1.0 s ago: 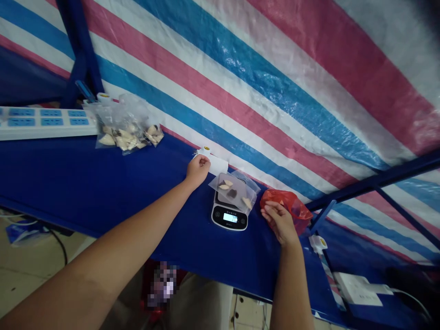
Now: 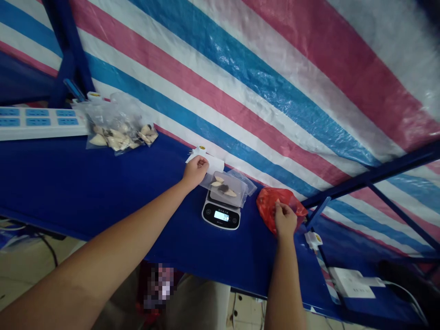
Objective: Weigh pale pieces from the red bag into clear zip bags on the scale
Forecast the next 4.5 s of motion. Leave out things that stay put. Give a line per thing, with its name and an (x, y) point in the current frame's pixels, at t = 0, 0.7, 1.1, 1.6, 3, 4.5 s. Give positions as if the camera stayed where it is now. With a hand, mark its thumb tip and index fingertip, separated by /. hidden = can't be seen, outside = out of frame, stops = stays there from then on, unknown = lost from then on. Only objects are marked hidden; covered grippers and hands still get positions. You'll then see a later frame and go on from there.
left hand: (207, 166)/(207, 164) (201, 159)/(200, 158) (201, 160)/(201, 159) (202, 161)/(201, 160) (204, 161)/(203, 160) (208, 163)/(207, 163)
right hand: (275, 204)/(272, 203) (275, 202)/(278, 196) (278, 203)/(276, 201) (272, 201)/(269, 193) unknown

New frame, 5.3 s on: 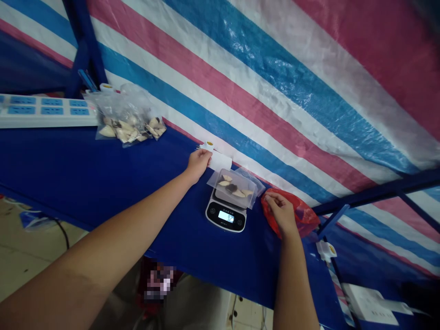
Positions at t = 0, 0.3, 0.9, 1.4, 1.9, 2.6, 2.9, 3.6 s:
clear zip bag with pale pieces: (232, 188) (232, 188) (232, 188) (232, 188) (232, 188) (234, 182) (243, 168) (243, 188)
right hand: (265, 196)/(265, 195) (267, 196)/(267, 196) (266, 196)/(266, 198) (265, 197)/(264, 198) (260, 198)/(259, 196) (255, 179)/(254, 182) (267, 158)/(263, 163) (265, 191)/(266, 195)

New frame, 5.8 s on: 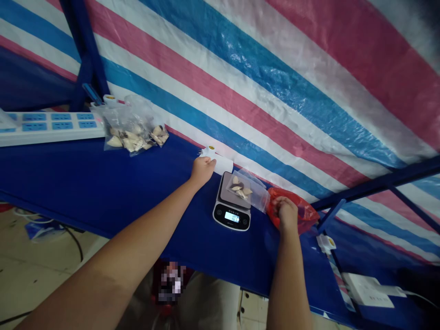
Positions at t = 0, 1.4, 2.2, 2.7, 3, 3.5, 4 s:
empty clear zip bag: hidden (250, 182) (250, 182) (251, 180) (252, 182) (255, 184) (266, 167)
left hand: (215, 161)/(204, 168) (198, 159)/(195, 157) unknown

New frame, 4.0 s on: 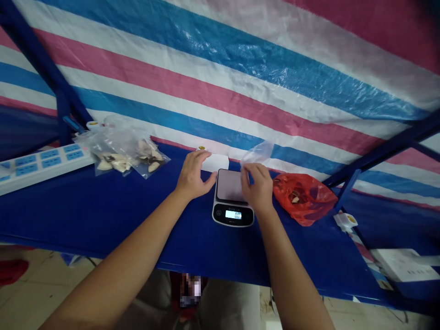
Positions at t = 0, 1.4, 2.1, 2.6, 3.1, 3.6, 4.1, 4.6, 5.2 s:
empty clear zip bag: (257, 155) (217, 173) (218, 173) (219, 173) (218, 171) (219, 174) (219, 174) (216, 170) (213, 182)
left hand: (213, 172)/(210, 155) (212, 176)/(214, 173) (214, 175)/(217, 174) (214, 174)/(217, 172) (213, 172)/(216, 171) (214, 174)/(217, 173) (213, 176)/(219, 172) (189, 172)/(199, 154) (219, 195)/(230, 164)
right hand: (246, 171)/(241, 168) (229, 178)/(224, 178) (227, 178)/(223, 178) (228, 178)/(225, 178) (228, 177)/(225, 178) (226, 180)/(222, 180) (226, 180)/(220, 175) (238, 177)/(228, 173) (223, 188)/(209, 190)

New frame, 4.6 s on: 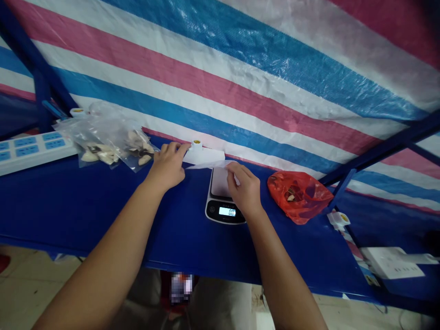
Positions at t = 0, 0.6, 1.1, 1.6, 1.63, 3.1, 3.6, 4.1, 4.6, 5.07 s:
empty clear zip bag: (210, 165) (206, 178) (193, 176) (215, 174) (215, 174) (212, 182) (211, 184) (207, 171) stops
left hand: (182, 167)/(193, 148) (212, 191)/(225, 160) (213, 187)/(225, 164) (209, 183)/(219, 152) (208, 182)/(217, 151) (215, 194)/(231, 159) (215, 197)/(232, 165) (213, 177)/(219, 157) (211, 176)/(218, 160) (212, 177)/(218, 160)
right hand: (233, 173)/(222, 169) (216, 184)/(202, 186) (214, 180)/(214, 173) (225, 172)/(230, 168) (227, 171)/(232, 168) (220, 189)/(206, 195) (221, 193)/(205, 195) (267, 176)/(256, 172) (287, 189)/(296, 187) (298, 188)/(300, 188)

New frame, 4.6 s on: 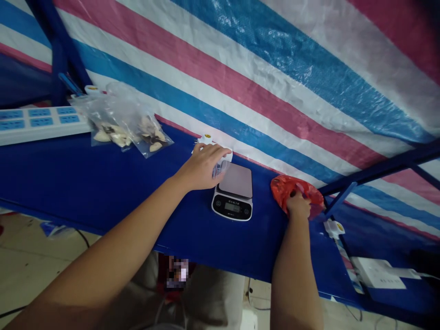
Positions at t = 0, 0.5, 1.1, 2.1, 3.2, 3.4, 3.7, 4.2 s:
right hand: (289, 193)/(298, 192) (300, 193)/(301, 194) (294, 194)/(294, 187) (283, 185)/(286, 186) (286, 187)/(285, 185) (292, 189)/(292, 190) (295, 187)/(295, 191) (301, 187)/(297, 190)

